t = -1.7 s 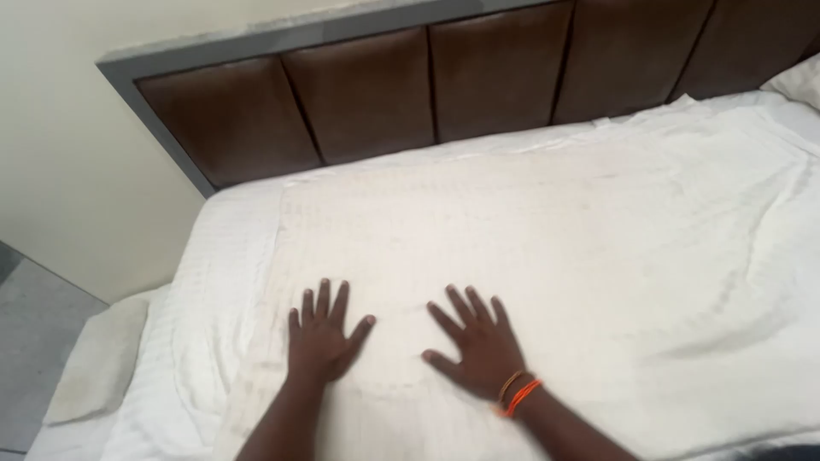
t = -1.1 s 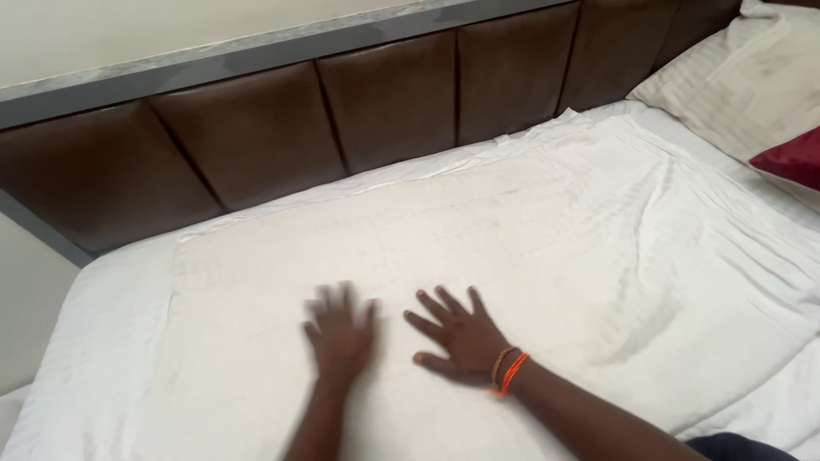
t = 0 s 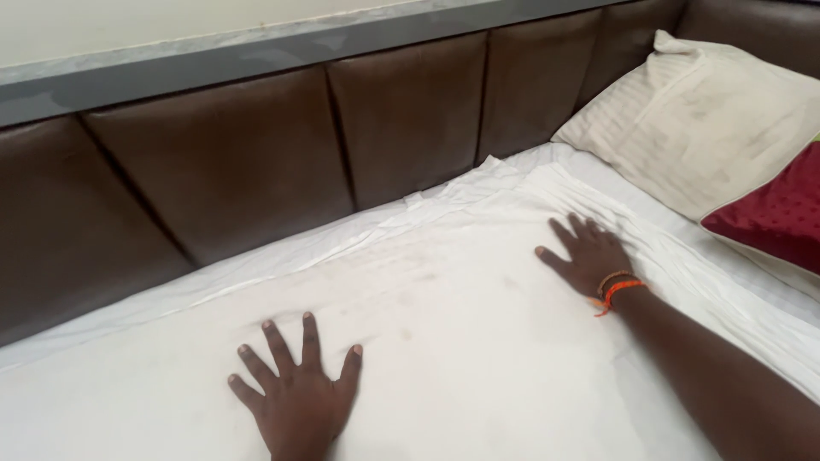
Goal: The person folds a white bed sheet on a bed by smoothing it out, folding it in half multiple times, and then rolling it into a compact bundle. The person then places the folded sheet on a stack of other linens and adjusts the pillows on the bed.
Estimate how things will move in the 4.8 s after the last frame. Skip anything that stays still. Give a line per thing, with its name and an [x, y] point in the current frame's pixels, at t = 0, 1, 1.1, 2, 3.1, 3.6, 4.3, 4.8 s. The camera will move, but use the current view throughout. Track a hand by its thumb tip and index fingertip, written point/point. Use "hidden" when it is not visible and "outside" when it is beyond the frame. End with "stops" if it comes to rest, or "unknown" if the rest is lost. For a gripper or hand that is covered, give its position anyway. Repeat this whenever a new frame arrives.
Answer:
white bed sheet: [423, 359] [439, 356] [451, 354] [461, 370] [407, 423] [418, 421] [402, 436] [411, 439]
left hand: [354, 351]/[303, 316] [348, 340]/[300, 312] [348, 341]/[302, 314] [352, 398]/[308, 363] [359, 418]/[306, 372] [365, 387]/[308, 350] [361, 392]/[312, 351] [357, 396]/[313, 353]
right hand: [538, 253]/[553, 219] [499, 367]/[496, 302] [571, 301]/[583, 257] [620, 369]/[643, 315] [455, 383]/[477, 316] [508, 345]/[530, 284] [523, 418]/[567, 338] outside/[479, 395]

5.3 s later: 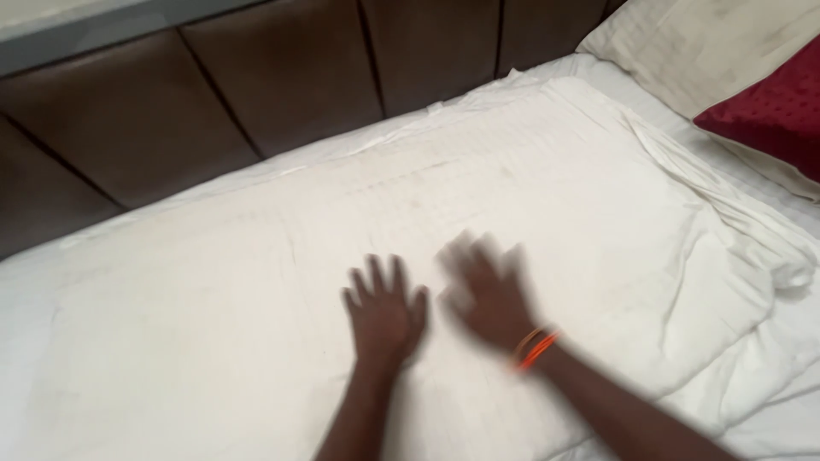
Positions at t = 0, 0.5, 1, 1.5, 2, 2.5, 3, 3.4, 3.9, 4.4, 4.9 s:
white bed sheet: [410, 282] [385, 272] [392, 281] [390, 278] [383, 276] [369, 292] [375, 278] [386, 276] [375, 268] [393, 283] [382, 276]
left hand: [424, 293]/[392, 259] [243, 338]/[200, 314] [357, 331]/[331, 296] [130, 393]/[73, 389] [300, 336]/[261, 303] [114, 451]/[57, 433] [126, 450]/[70, 427] [119, 437]/[51, 435] [341, 328]/[303, 292] [319, 331]/[259, 316] [314, 317]/[275, 282]
right hand: [451, 297]/[450, 254] [614, 220]/[650, 185] [362, 331]/[356, 290] [618, 226]/[623, 191] [324, 343]/[313, 300] [512, 234]/[546, 200] [285, 359]/[286, 301] [574, 218]/[613, 186] [452, 295]/[453, 246] [594, 241]/[638, 204] [530, 250]/[540, 209]

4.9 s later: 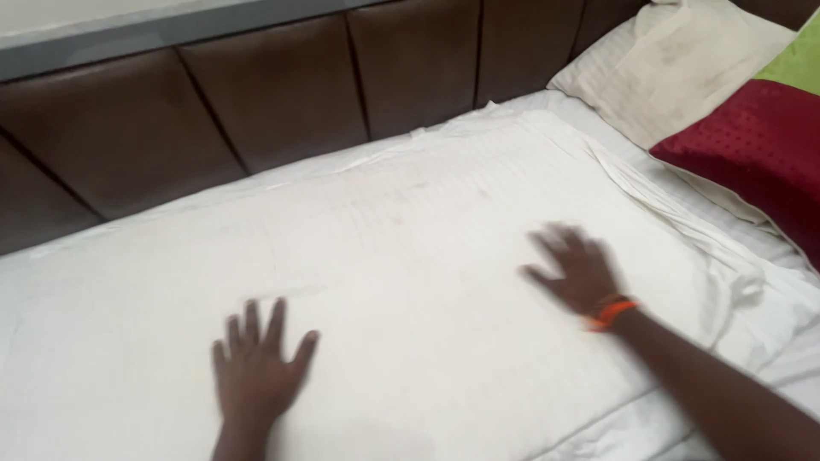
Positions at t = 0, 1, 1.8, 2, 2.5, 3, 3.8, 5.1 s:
white bed sheet: [384, 295] [374, 300] [355, 267] [360, 259] [367, 249] [331, 277] [342, 286] [393, 280]
left hand: [317, 334]/[280, 298] [308, 340]/[265, 314] [251, 240]/[216, 217] [211, 238]/[172, 222] [241, 222]/[209, 199] [55, 254]/[19, 257] [159, 338]/[122, 317] [175, 346]/[159, 322]
right hand: [526, 273]/[536, 233] [493, 272]/[510, 229] [434, 191]/[437, 155] [499, 159]/[518, 129] [279, 225]/[278, 186] [547, 144]/[553, 126] [383, 273]/[388, 229] [433, 289]/[464, 251]

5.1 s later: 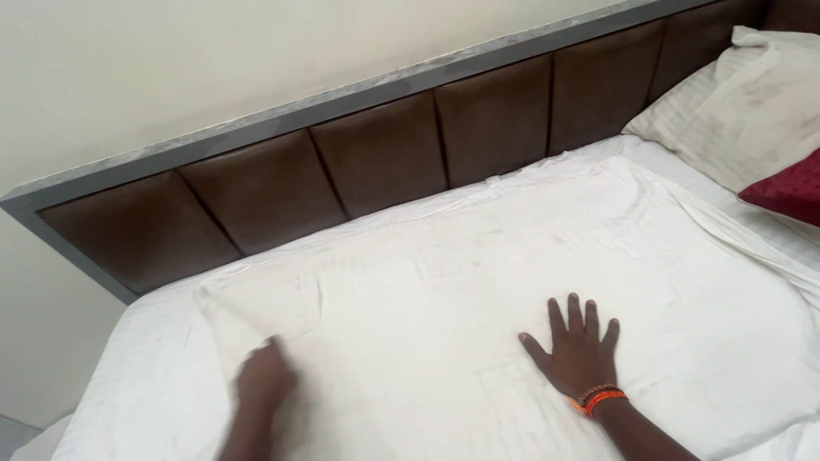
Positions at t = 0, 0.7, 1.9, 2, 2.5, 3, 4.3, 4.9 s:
white bed sheet: [480, 327] [514, 329] [519, 317] [530, 320] [563, 293] [606, 265] [637, 297] [644, 305]
left hand: [284, 371]/[273, 348] [415, 377]/[405, 334] [503, 390]/[491, 385] [520, 399]/[514, 367] [693, 328]/[680, 327] outside outside [684, 337]/[676, 318]
right hand: [525, 340]/[557, 303] [435, 317]/[432, 327] [389, 280]/[363, 257] [422, 266]/[402, 241] [537, 230]/[521, 205] [665, 183]/[647, 143] [714, 269]/[748, 230] [741, 285]/[760, 237]

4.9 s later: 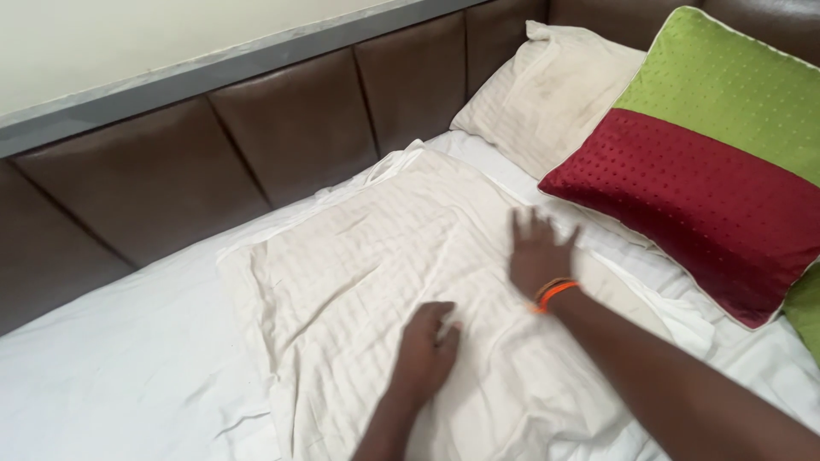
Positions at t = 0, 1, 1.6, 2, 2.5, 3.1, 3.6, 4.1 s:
white bed sheet: [423, 301] [430, 303] [321, 322] [324, 326] [265, 356] [280, 394] [276, 375] [268, 384]
left hand: [457, 326]/[452, 307] [256, 283]/[237, 294] [68, 310]/[52, 303] [40, 357]/[26, 368] [143, 424]/[81, 410] outside outside outside
right hand: [511, 255]/[517, 210] outside/[334, 416] outside outside [266, 436]/[276, 366] [380, 390]/[407, 325] [434, 444]/[393, 357] [452, 414]/[406, 376]

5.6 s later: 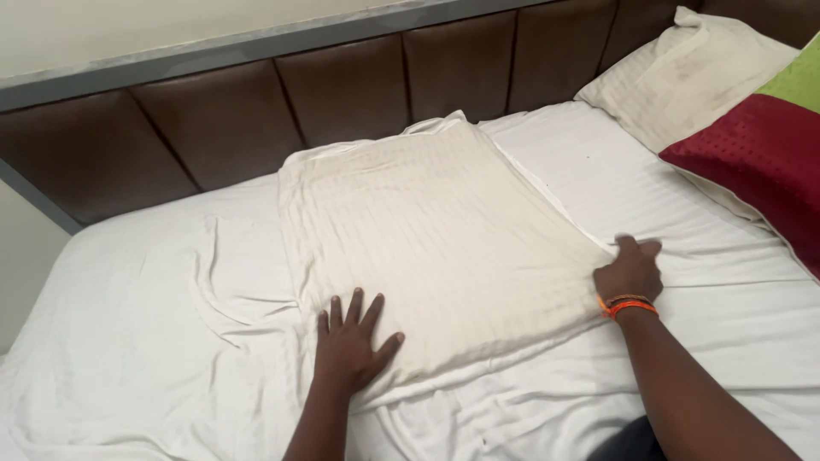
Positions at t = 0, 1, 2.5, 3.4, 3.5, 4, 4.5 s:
white bed sheet: [429, 256] [434, 249] [434, 249] [430, 253] [428, 253] [425, 240] [423, 257]
left hand: [400, 336]/[377, 296] [454, 338]/[428, 286] [454, 374]/[442, 305] [363, 387]/[383, 317] [356, 392]/[376, 322] [352, 346]/[366, 332] [339, 371]/[343, 354]
right hand: [606, 266]/[620, 241] [440, 310]/[450, 266] [487, 376]/[448, 301] [566, 314]/[532, 276] [571, 305]/[545, 271] [597, 285]/[571, 273] [606, 309]/[591, 293]

